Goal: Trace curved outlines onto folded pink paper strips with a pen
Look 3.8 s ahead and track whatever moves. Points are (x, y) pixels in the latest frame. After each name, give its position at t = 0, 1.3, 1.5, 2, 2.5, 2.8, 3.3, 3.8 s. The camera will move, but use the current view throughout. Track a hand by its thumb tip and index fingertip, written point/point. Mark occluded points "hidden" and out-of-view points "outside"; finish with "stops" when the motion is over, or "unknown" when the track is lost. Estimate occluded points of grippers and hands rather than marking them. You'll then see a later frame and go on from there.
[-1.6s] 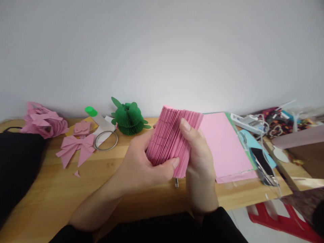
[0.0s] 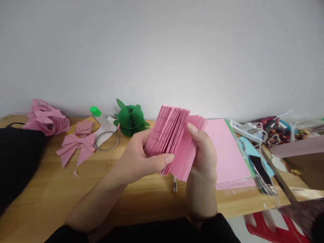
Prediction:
thick stack of folded pink paper strips: (166, 137) (151, 149) (151, 172) (149, 225) (136, 231) (119, 211) (141, 195) (140, 211)
thin stack of folded pink paper strips: (188, 147) (189, 140) (179, 162) (181, 211) (173, 199) (161, 184) (173, 192) (173, 192)
left hand: (174, 156)/(168, 151) (151, 152)/(160, 145) (149, 174)/(157, 176) outside/(158, 227) (137, 239)/(150, 224) (120, 217)/(134, 199) (146, 207)/(147, 202) (144, 222)/(148, 195)
right hand: (186, 120)/(174, 123) (191, 120)/(184, 125) (169, 151)/(169, 147) (164, 209)/(170, 203) (159, 200)/(166, 189) (160, 190)/(159, 179) (139, 206)/(144, 185) (129, 230)/(131, 209)

